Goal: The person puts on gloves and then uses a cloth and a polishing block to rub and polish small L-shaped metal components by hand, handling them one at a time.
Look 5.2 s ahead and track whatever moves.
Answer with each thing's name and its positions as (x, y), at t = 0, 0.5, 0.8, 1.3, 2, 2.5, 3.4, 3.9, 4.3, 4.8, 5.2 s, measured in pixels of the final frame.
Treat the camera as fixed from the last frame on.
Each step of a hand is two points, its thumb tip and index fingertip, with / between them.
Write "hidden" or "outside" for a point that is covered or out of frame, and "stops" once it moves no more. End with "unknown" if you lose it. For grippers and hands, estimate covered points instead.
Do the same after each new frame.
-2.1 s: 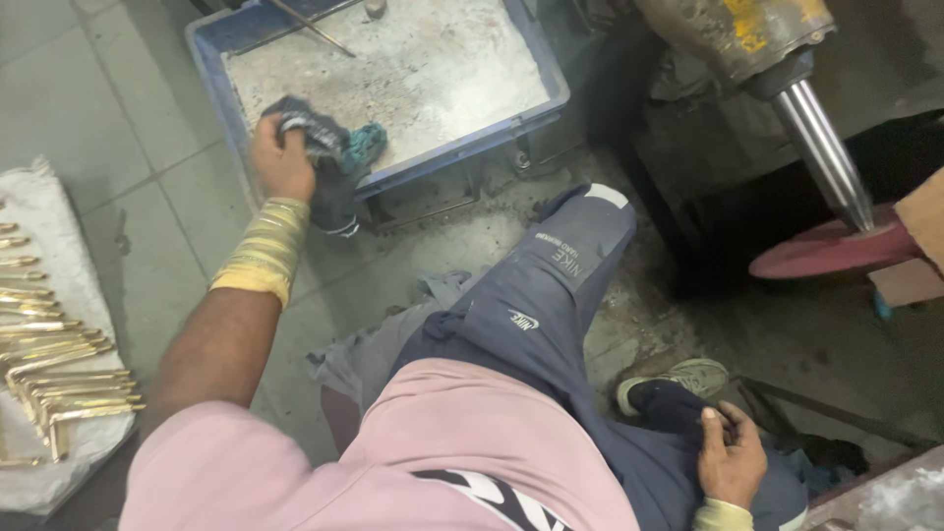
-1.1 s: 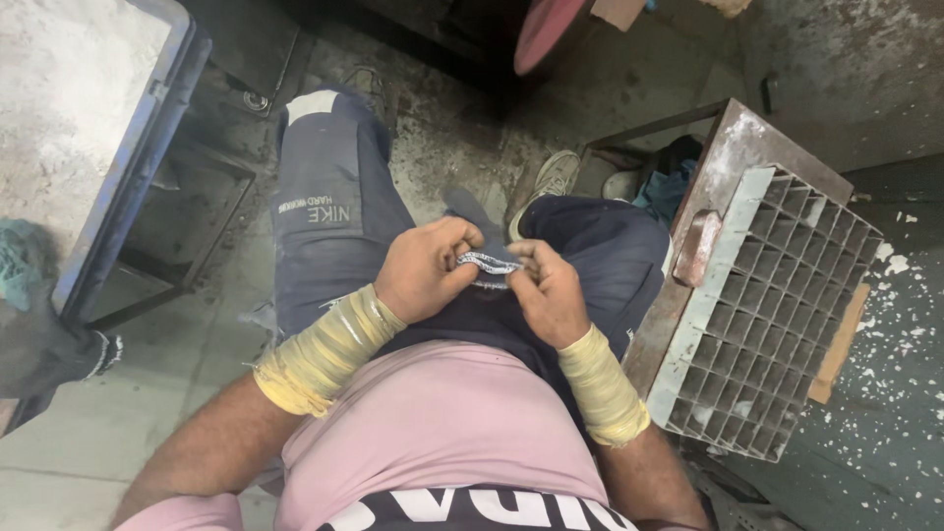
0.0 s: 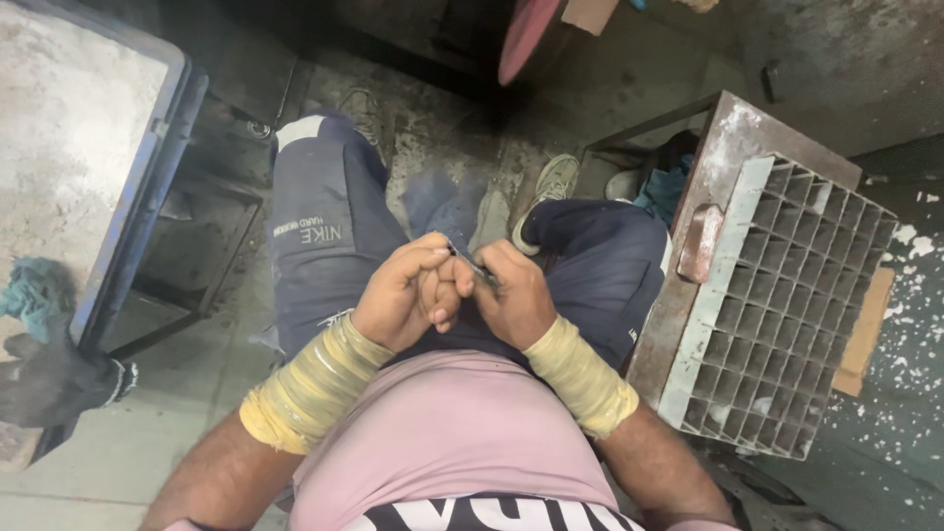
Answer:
dark blue knit work glove: (443, 218) (429, 213) (441, 233) (457, 225) (530, 249) (591, 292) (461, 206) (451, 218) (412, 159) (448, 144) (467, 115)
left hand: (445, 252)/(453, 270) (422, 227)/(434, 213) (450, 229)/(450, 210) (471, 225)/(475, 170) (591, 264)/(639, 231) (648, 345)/(717, 283) (521, 210)/(499, 161) (490, 236)/(496, 203) (424, 88)/(439, 107) (412, 75)/(469, 24) (419, 38)/(494, 34)
right hand: (471, 274)/(478, 262) (431, 311)/(451, 293) (421, 337)/(435, 320) (436, 328)/(452, 308) (475, 364)/(487, 346) (508, 391)/(501, 355) (472, 268)/(466, 253) (444, 276)/(442, 270) (467, 253)/(478, 237) (487, 230)/(487, 223) (483, 249)/(513, 235)

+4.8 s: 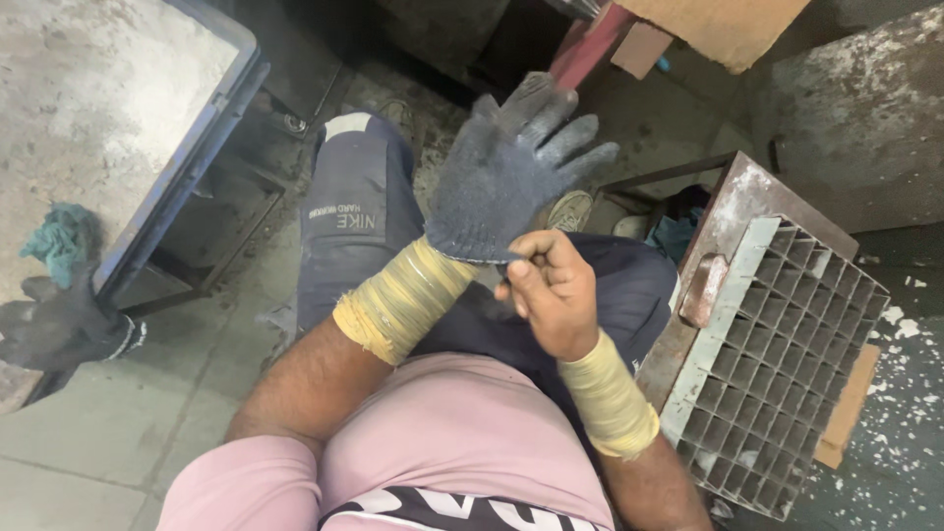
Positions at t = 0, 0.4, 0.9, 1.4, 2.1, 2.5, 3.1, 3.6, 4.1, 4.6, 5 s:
dark blue knit work glove: (499, 177) (524, 155) (732, 380) (685, 428) (519, 205) (506, 216) (503, 229) (154, 283) (95, 389) outside (312, 300)
dark blue knit work glove: (65, 327) (65, 327) (65, 327) (65, 327) (65, 327) (65, 327) (65, 327) (65, 327) (47, 339) outside (387, 221)
left hand: (482, 111)/(543, 77) (498, 81)/(568, 92) (708, 245)/(769, 244) (753, 361)/(817, 372) (559, 149)/(552, 125) (559, 209)/(538, 205) (551, 219)/(560, 195) (185, 233)/(181, 210) (150, 323)/(141, 323) outside (366, 238)/(384, 209)
right hand: (517, 263)/(518, 256) (510, 280)/(541, 272) (627, 280)/(653, 234) (534, 318)/(534, 285) (532, 268)/(545, 259) (516, 264)/(518, 240) (476, 287)/(481, 286) (505, 284)/(507, 268) (502, 290)/(506, 272) (512, 283)/(516, 266) (534, 293)/(533, 274)

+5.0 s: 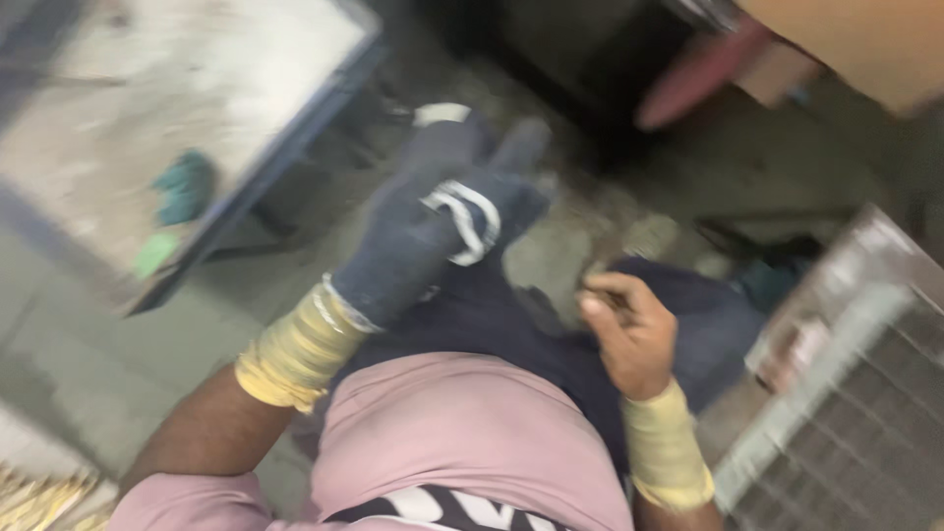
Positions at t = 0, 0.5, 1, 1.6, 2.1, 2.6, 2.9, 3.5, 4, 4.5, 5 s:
dark blue knit work glove: (395, 254) (522, 256) (555, 288) (576, 307) (574, 303) (556, 309) (554, 305) (573, 315) (597, 304) (585, 298) (561, 283)
dark blue knit work glove: (490, 195) (585, 277) (632, 251) (648, 260) (651, 253) (619, 254) (622, 247) (669, 266) (702, 272) (699, 255) (642, 269)
left hand: (459, 208)/(480, 186) (582, 256)/(581, 238) (609, 292)/(618, 272) (638, 313)/(644, 303) (627, 330)/(635, 318) (609, 319)/(615, 311) (611, 318)/(615, 304) (640, 328)/(647, 304) (664, 339)/(665, 306) (636, 297)/(631, 276) (613, 296)/(612, 272)
right hand: (590, 304)/(593, 285) (590, 306)/(600, 282) (627, 293)/(615, 271) (674, 267)/(652, 246) (648, 230)/(598, 212) (621, 241)/(588, 216) (631, 214)/(596, 202) (696, 240)/(665, 241) (730, 245)/(701, 228) (805, 241)/(740, 174) (641, 249)/(651, 223)

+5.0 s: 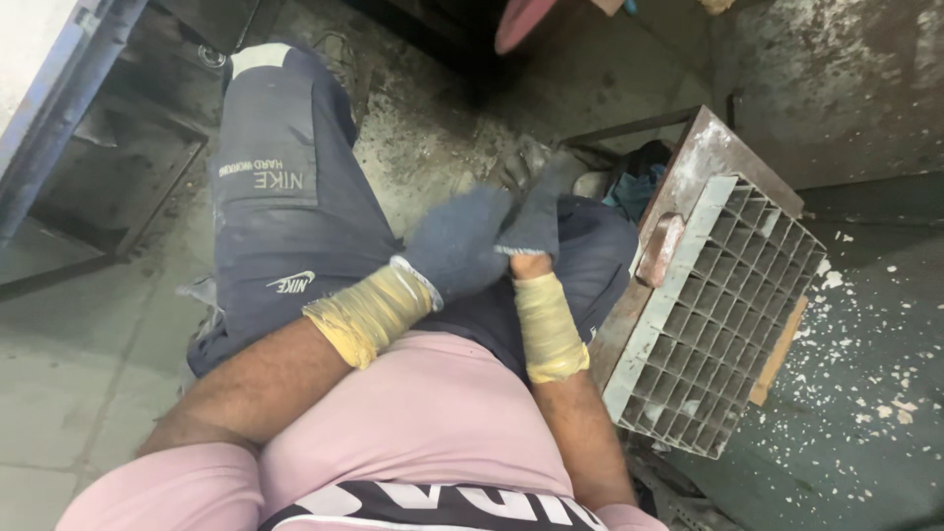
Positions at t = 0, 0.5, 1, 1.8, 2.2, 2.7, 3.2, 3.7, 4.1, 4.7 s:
dark blue knit work glove: (454, 243) (445, 251) (447, 269) (526, 288) (480, 293) (500, 284) (486, 272) (487, 284) (486, 260) (472, 295)
dark blue knit work glove: (535, 207) (513, 220) (494, 234) (476, 382) (556, 324) (635, 242) (594, 242) (600, 238) (604, 239) (575, 237)
left hand: (510, 244)/(504, 218) (504, 260)/(483, 240) (492, 283)/(482, 276) (579, 356)/(606, 351) (592, 327)/(610, 312) (567, 281)/(580, 247) (547, 282)/(562, 270) (556, 298)/(567, 268) (542, 263)/(559, 223) (519, 295)/(512, 291)
right hand: (532, 185)/(538, 155) (486, 204)/(484, 185) (452, 226)/(464, 215) (604, 313)/(614, 316) (631, 312)/(578, 333) (731, 230)/(681, 160) (631, 207)/(601, 179) (658, 195)/(592, 180) (580, 189)/(616, 180) (643, 211)/(584, 157)

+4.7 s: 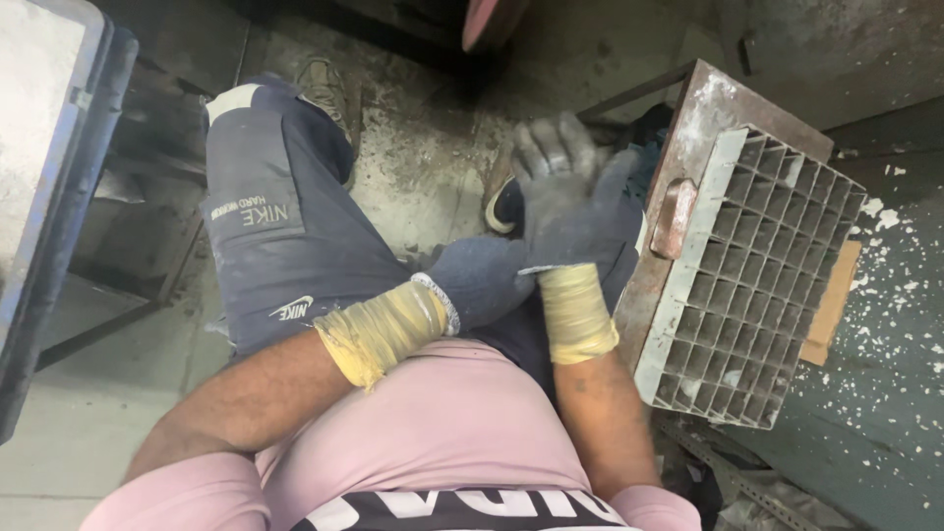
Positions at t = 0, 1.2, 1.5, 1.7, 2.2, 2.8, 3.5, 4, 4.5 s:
dark blue knit work glove: (479, 280) (452, 271) (459, 270) (483, 285) (578, 328) (238, 165) (181, 232) (296, 244) (425, 261)
dark blue knit work glove: (572, 204) (497, 220) (504, 250) (535, 277) (503, 368) (602, 326) (582, 226) (517, 236) (608, 282)
teal cloth rag: hidden (16, 300) (16, 300) (16, 300) (16, 300) (16, 300) (224, 172) (394, 208) (537, 228)
left hand: (526, 272)/(520, 269) (501, 270)/(486, 262) (512, 278)/(498, 260) (552, 297)/(537, 276) (624, 371)/(613, 353) (271, 125)/(264, 123) (191, 171)/(219, 140) (345, 214)/(351, 177) (487, 262)/(483, 192)
right hand: (638, 163)/(567, 119) (437, 215)/(464, 190) (439, 228)/(457, 208) (450, 231)/(461, 213) (499, 280)/(495, 270) (565, 287)/(549, 279) (539, 199)/(528, 182) (470, 225)/(459, 214) (561, 247)/(568, 232)

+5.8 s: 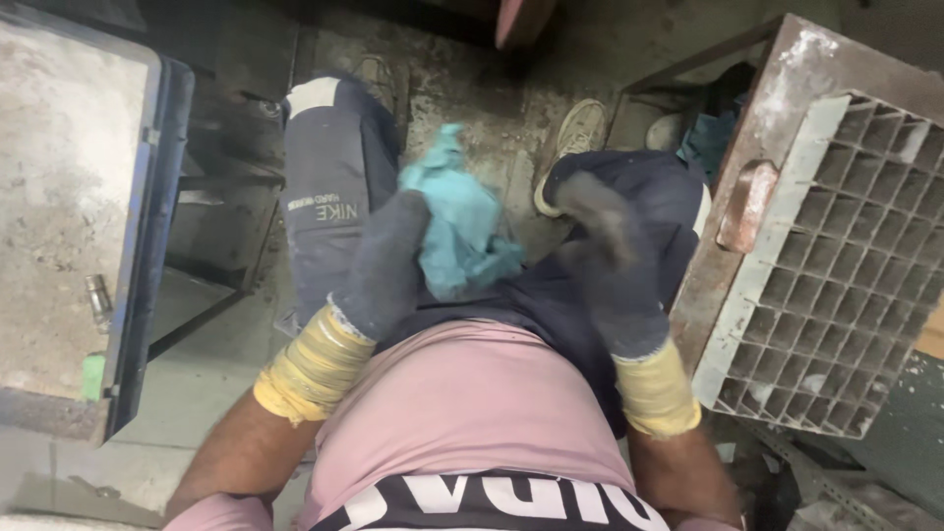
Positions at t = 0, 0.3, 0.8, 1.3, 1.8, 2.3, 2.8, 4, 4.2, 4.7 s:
dark blue knit work glove: (383, 268) (419, 264) (300, 187) (427, 252) (362, 197) (446, 270) (387, 225) (416, 225) (452, 247) (458, 245)
dark blue knit work glove: (614, 268) (592, 288) (697, 303) (598, 308) (672, 316) (601, 304) (631, 270) (603, 265) (577, 280) (578, 285)
teal cloth rag: (460, 218) (506, 263) (598, 242) (525, 209) (529, 213) (539, 220) (449, 163) (477, 211) (496, 272) (507, 229)
left hand: (425, 214)/(451, 211) (492, 270)/(504, 241) (373, 144)/(375, 118) (483, 195)/(502, 195) (400, 162)/(406, 137) (499, 222)/(522, 241) (424, 184)/(430, 166) (474, 182)/(468, 151) (508, 224)/(499, 171) (517, 210)/(510, 174)
right hand: (573, 230)/(581, 196) (522, 266)/(513, 247) (664, 245)/(644, 203) (571, 250)/(572, 212) (626, 254)/(647, 213) (604, 239)/(556, 193) (585, 232)/(594, 202) (555, 227)/(549, 202) (529, 232)/(509, 216) (533, 234)/(534, 209)

